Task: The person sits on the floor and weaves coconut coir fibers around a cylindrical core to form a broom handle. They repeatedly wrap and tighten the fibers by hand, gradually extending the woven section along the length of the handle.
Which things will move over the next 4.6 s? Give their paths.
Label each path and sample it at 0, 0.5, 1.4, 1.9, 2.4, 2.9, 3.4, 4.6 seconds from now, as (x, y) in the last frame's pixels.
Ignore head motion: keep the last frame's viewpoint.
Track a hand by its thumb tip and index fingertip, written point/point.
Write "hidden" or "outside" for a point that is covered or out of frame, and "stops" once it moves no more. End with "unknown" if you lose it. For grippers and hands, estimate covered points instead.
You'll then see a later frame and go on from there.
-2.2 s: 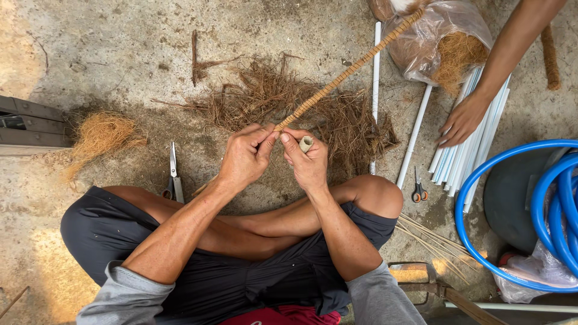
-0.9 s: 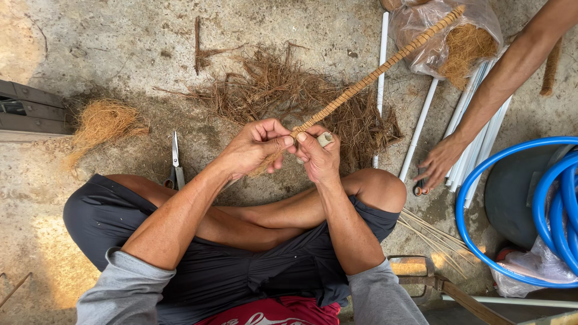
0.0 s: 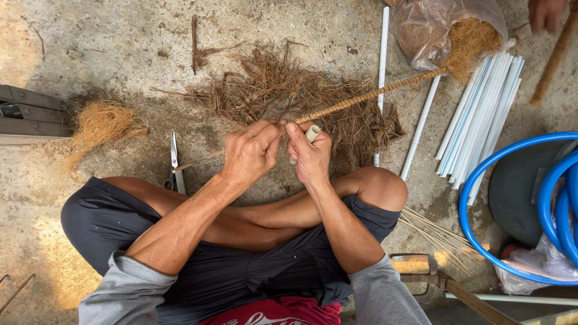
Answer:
coir-wrapped stick: (313, 116) (318, 110) (300, 102) (314, 113) (317, 113) (321, 113) (314, 103) (317, 111)
left hand: (277, 133)/(279, 130) (289, 136)/(292, 135) (278, 124)/(273, 125) (279, 132)/(279, 131) (290, 138)/(292, 132) (286, 136)/(289, 138) (284, 127)/(285, 128) (288, 138)/(288, 126)
right hand: (293, 128)/(289, 131) (299, 130)/(295, 127) (290, 127)/(286, 124) (292, 129)/(293, 130) (300, 128)/(302, 130) (302, 131)/(302, 131) (299, 126)/(295, 124) (294, 130)/(295, 129)

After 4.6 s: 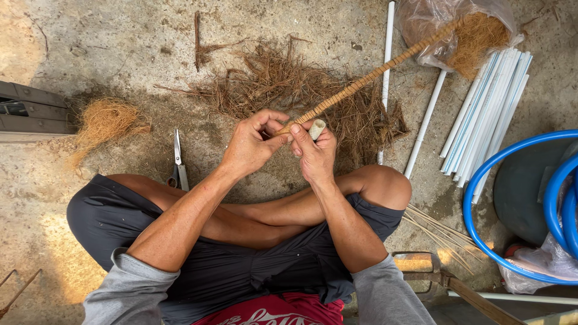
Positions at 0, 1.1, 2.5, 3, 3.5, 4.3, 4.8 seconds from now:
left hand: (290, 136)/(291, 124) (285, 128)/(286, 130) (287, 135)/(283, 130) (289, 129)/(289, 141) (287, 126)/(290, 129) (282, 126)/(278, 122) (290, 135)/(291, 127)

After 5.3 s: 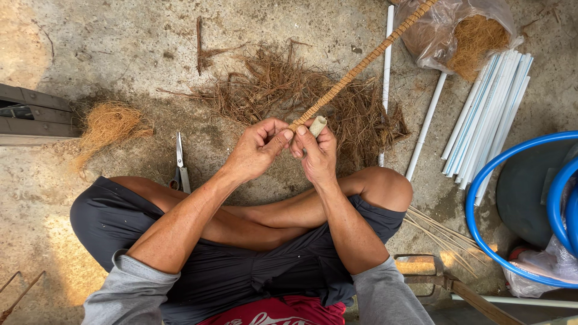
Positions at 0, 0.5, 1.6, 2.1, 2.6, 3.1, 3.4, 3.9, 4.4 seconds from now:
left hand: (292, 132)/(296, 135) (292, 138)/(292, 139) (286, 130)/(286, 137) (287, 130)/(286, 131) (287, 133)/(284, 133) (289, 142)/(291, 140) (287, 137)/(288, 139) (290, 136)/(295, 125) (286, 127)/(290, 119)

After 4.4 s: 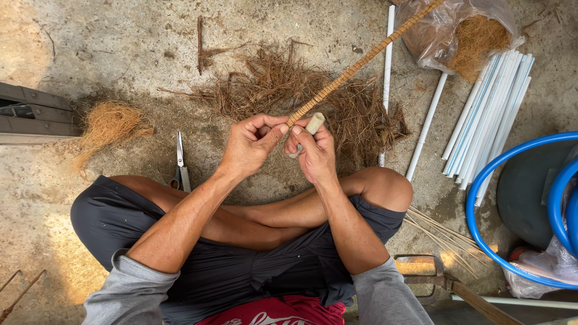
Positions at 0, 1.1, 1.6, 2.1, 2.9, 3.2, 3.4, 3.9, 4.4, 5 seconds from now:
coir-wrapped stick: (316, 99) (316, 104) (308, 100) (299, 102) (304, 105) (304, 105) (302, 105) (297, 106) (300, 96) (303, 102)
left hand: (286, 127)/(290, 119) (289, 128)/(288, 116) (288, 128)/(290, 133) (284, 127)/(282, 130) (284, 131)/(287, 125) (283, 130)/(287, 128) (279, 126)/(283, 133) (281, 127)/(281, 132) (279, 119)/(278, 119) (278, 125)/(274, 120)
right hand: (298, 129)/(294, 124) (290, 119)/(287, 124) (286, 119)/(284, 122) (284, 117)/(282, 122) (283, 117)/(284, 119) (287, 119)/(284, 120) (286, 122)/(285, 125) (289, 122)/(289, 120) (286, 128)/(294, 130) (290, 131)/(303, 138)

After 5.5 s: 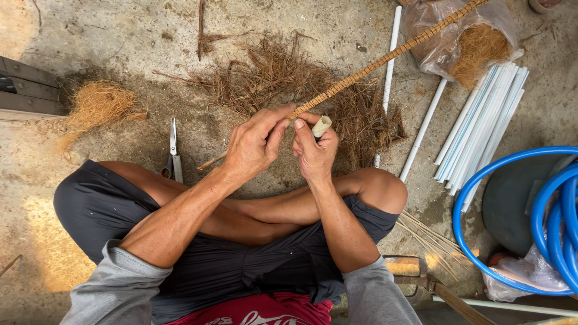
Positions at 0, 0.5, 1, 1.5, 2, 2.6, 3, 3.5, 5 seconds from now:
coir-wrapped stick: (323, 97) (330, 105) (337, 107) (332, 106) (312, 98) (313, 98) (319, 100) (331, 110) (323, 106)
left hand: (286, 121)/(289, 107) (289, 129)/(282, 128) (293, 137)/(297, 119) (298, 129)/(299, 140) (289, 122)/(293, 122) (289, 123)/(292, 118) (287, 126)/(289, 120) (288, 130)/(288, 127) (290, 123)/(293, 133)
right hand: (300, 125)/(299, 117) (303, 126)/(299, 125) (304, 128)/(307, 127) (306, 129)/(309, 125) (303, 128)/(302, 123) (298, 128)/(294, 122) (299, 129)/(296, 124) stops

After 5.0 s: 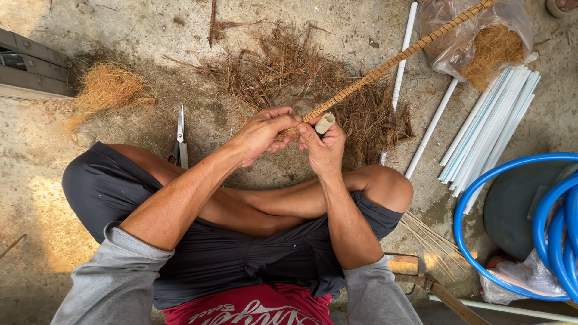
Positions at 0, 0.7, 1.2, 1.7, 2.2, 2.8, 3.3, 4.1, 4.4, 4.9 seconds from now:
coir-wrapped stick: (332, 101) (334, 99) (353, 130) (350, 110) (332, 96) (331, 96) (341, 104) (334, 104) (335, 102) (330, 98)
left hand: (299, 117)/(301, 127) (305, 119)/(306, 126) (306, 142)/(304, 149) (301, 130)/(302, 134) (298, 117)/(298, 113) (295, 117)/(294, 115) (300, 125)/(291, 125) (303, 124)/(307, 124) (301, 125)/(305, 125) (300, 121)/(302, 118)
right hand: (302, 125)/(307, 121) (317, 123)/(315, 120) (309, 126)/(316, 124) (315, 124)/(316, 123) (307, 122)/(307, 116) (307, 122)/(306, 115) (312, 119)/(309, 124) (317, 118)/(318, 122) stops

